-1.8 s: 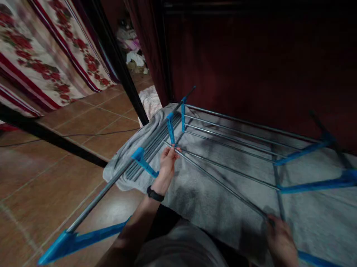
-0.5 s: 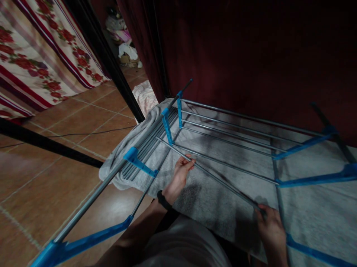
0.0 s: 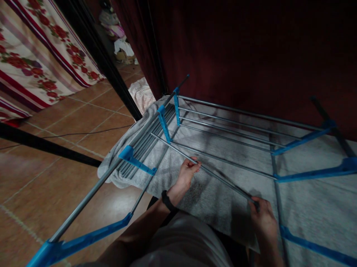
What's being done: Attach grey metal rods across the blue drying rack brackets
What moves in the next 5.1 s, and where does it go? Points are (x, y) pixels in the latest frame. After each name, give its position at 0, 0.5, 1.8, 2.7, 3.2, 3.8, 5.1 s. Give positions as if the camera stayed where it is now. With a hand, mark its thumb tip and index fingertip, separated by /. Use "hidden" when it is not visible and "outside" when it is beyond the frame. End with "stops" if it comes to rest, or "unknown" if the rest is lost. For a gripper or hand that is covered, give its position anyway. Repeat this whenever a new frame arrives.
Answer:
grey metal rod: (203, 168) (198, 165) (192, 162) (211, 173) (216, 178) (217, 178) (214, 181)
left hand: (203, 164)/(196, 161) (210, 170)/(203, 167) (220, 182)/(213, 178) (202, 160)/(201, 164) (170, 150)/(163, 150) (170, 154)/(169, 153) (211, 185)/(210, 181)
right hand: (250, 202)/(251, 200) (245, 200)/(244, 198) (230, 197)/(229, 190) (239, 196)/(237, 190) (244, 198)/(244, 190) (244, 199)/(246, 195) (242, 197)/(243, 197)

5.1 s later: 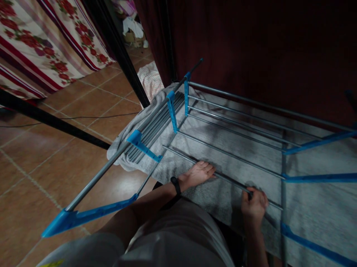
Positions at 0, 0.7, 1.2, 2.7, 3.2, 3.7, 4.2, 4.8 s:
grey metal rod: (218, 174) (217, 173) (218, 173) (216, 167) (207, 161) (212, 164) (210, 165) (219, 167)
left hand: (214, 177)/(214, 173) (214, 174)/(215, 179) (210, 173)/(216, 174) (210, 167)/(216, 168) (207, 164)/(215, 166) (208, 164)/(212, 164) (207, 166)/(210, 165) (191, 157)/(194, 156)

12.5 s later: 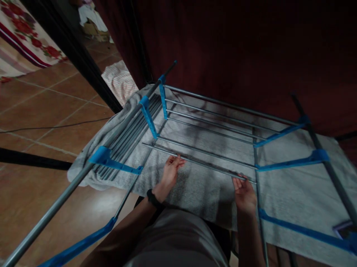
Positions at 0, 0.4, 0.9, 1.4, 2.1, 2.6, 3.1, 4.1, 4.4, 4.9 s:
grey metal rod: (199, 163) (191, 158) (189, 158) (190, 158) (191, 158) (191, 158) (191, 158) (194, 154) (196, 152) (197, 150)
left hand: (182, 154)/(177, 160) (179, 152)/(174, 158) (179, 153)/(175, 157) (179, 151)/(175, 158) (180, 151)/(174, 158) (181, 154)/(174, 157) (182, 153)/(175, 158) (186, 153)/(179, 156) (190, 151)/(183, 154) (195, 148)/(187, 152)
right hand: (245, 179)/(244, 179) (246, 175)/(248, 179) (247, 175)/(248, 177) (247, 175)/(247, 180) (246, 175)/(246, 181) (244, 174)/(244, 179) (251, 176)/(245, 176) (257, 166)/(256, 168) (261, 160)/(260, 163) (262, 161)/(260, 163)

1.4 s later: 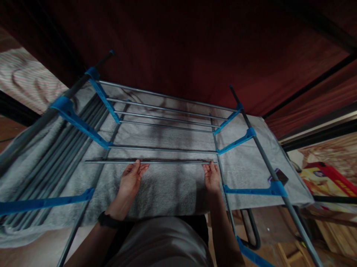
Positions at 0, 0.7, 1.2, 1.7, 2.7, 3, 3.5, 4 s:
grey metal rod: (156, 162) (157, 161) (156, 161) (156, 161) (158, 157) (160, 154) (161, 152) (159, 150)
left hand: (141, 157)/(137, 167) (142, 157)/(135, 167) (145, 160)/(136, 166) (145, 159)/(136, 166) (149, 158)/(140, 163) (152, 155)/(144, 160) (157, 150)/(148, 157) (156, 148)/(148, 156)
right hand: (211, 162)/(212, 167) (210, 162)/(211, 167) (208, 162)/(209, 166) (213, 163)/(210, 163) (216, 152)/(216, 154) (218, 147)/(218, 149) stops

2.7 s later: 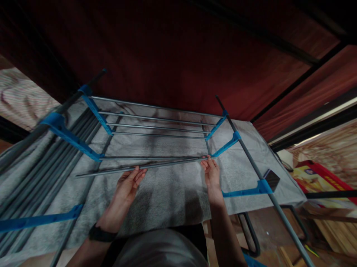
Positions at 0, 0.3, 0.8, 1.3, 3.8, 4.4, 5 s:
grey metal rod: (151, 166) (153, 163) (153, 161) (152, 159) (161, 153) (161, 150) (163, 156)
left hand: (142, 168)/(133, 174) (145, 164)/(137, 171) (149, 159)/(141, 167) (149, 158)/(141, 165) (137, 146)/(143, 145) (91, 154)/(74, 153) (94, 148)/(93, 146)
right hand: (208, 157)/(208, 159) (210, 152)/(210, 154) (211, 153)/(211, 154) (211, 152)/(211, 154) (120, 152)/(112, 146) (116, 146)/(104, 141) (113, 154)/(110, 150)

